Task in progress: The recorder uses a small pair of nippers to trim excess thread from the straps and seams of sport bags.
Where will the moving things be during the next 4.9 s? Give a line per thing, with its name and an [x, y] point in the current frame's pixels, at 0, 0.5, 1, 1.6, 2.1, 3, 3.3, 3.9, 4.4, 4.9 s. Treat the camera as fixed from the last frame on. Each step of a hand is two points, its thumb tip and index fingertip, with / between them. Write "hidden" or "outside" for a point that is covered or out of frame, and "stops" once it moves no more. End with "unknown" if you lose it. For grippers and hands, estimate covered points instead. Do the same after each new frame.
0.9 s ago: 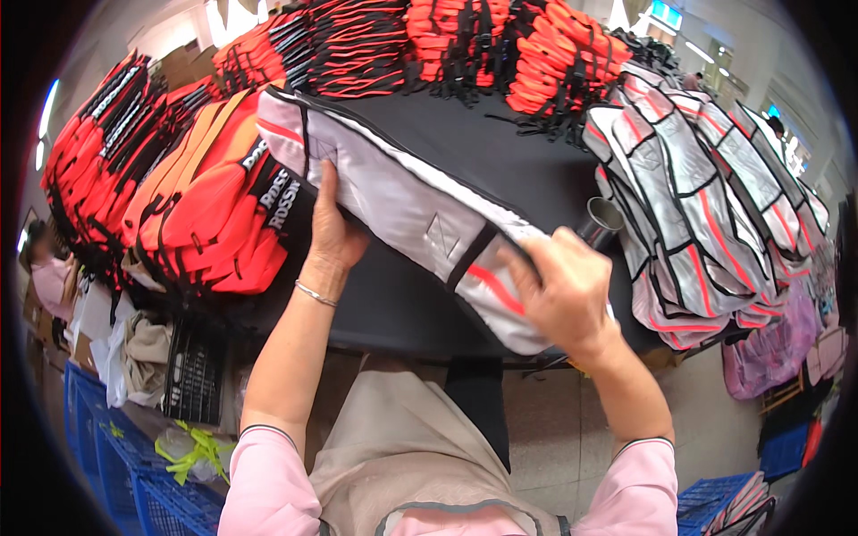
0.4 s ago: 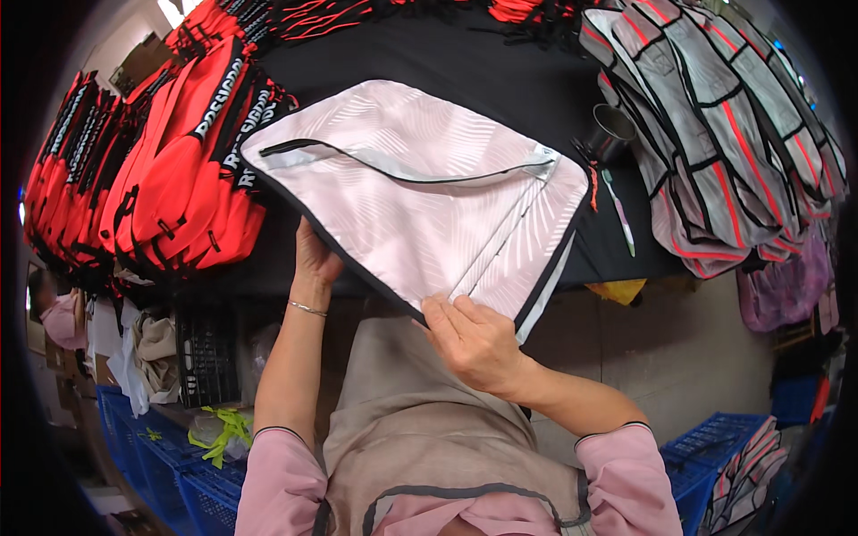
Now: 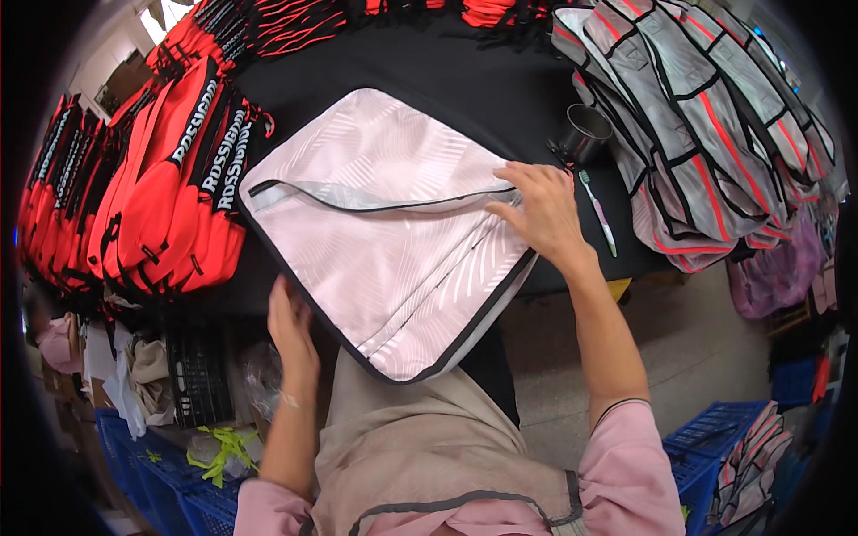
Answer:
pale pink inside-out sport bag: [395, 228] [394, 217] [382, 209] [383, 213] [324, 183] [264, 156] [296, 166] [348, 193] [368, 199] [345, 232]
small black thread nippers: [560, 153] [560, 153] [562, 152] [519, 163] [300, 194] [172, 176] [239, 99] [374, 233] [281, 214] [309, 279]
left hand: [282, 290]/[287, 278] [293, 329]/[287, 286] [280, 337]/[281, 326] [394, 324]/[397, 314] [361, 285]/[355, 246] [266, 215]/[267, 205] [270, 242]/[284, 262] [295, 282]/[288, 261] [305, 270]/[300, 281] [227, 323]/[279, 309]
right hand: [497, 197]/[503, 180] [477, 186]/[486, 193] [561, 166]/[569, 161] [523, 190]/[516, 179] [323, 219]/[335, 199] [248, 196]/[203, 149] [285, 145]/[272, 125] [401, 279]/[377, 255] [301, 200]/[293, 197] [304, 272]/[303, 263]

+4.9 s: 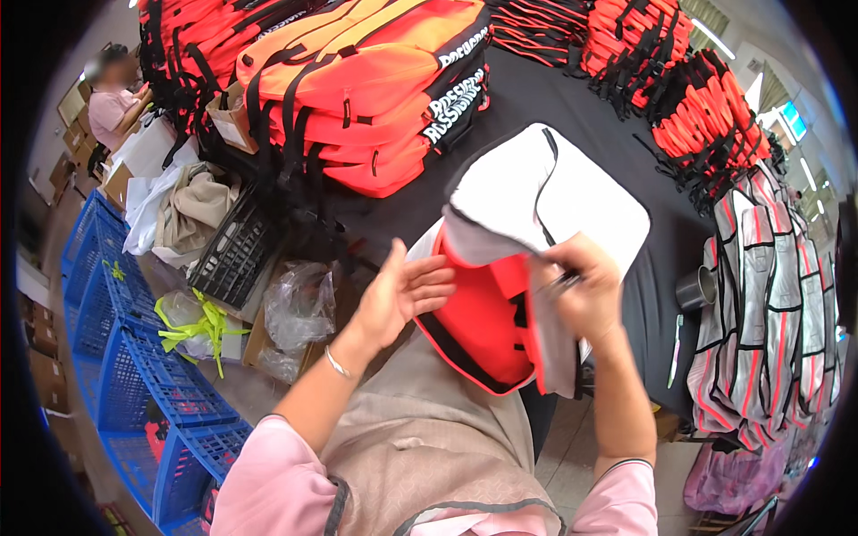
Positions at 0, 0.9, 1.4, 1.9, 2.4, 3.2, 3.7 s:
pale pink inside-out sport bag: [534, 248] [535, 277] [536, 280] [538, 281] [533, 284] stops
small black thread nippers: [566, 280] [498, 318] [498, 328] [503, 330] [538, 303] [540, 359] [527, 352]
left hand: [399, 241]/[443, 265] [453, 324]/[460, 297] [464, 334]/[473, 308] [465, 335]/[471, 307] [415, 332]/[447, 317] [488, 356]/[500, 346] [490, 356]/[502, 348]
right hand: [539, 266]/[544, 258] [501, 331]/[513, 309] [505, 341]/[512, 321] [511, 343]/[521, 326] [532, 314]/[531, 304] [528, 370]/[550, 344] [524, 363]/[541, 351]

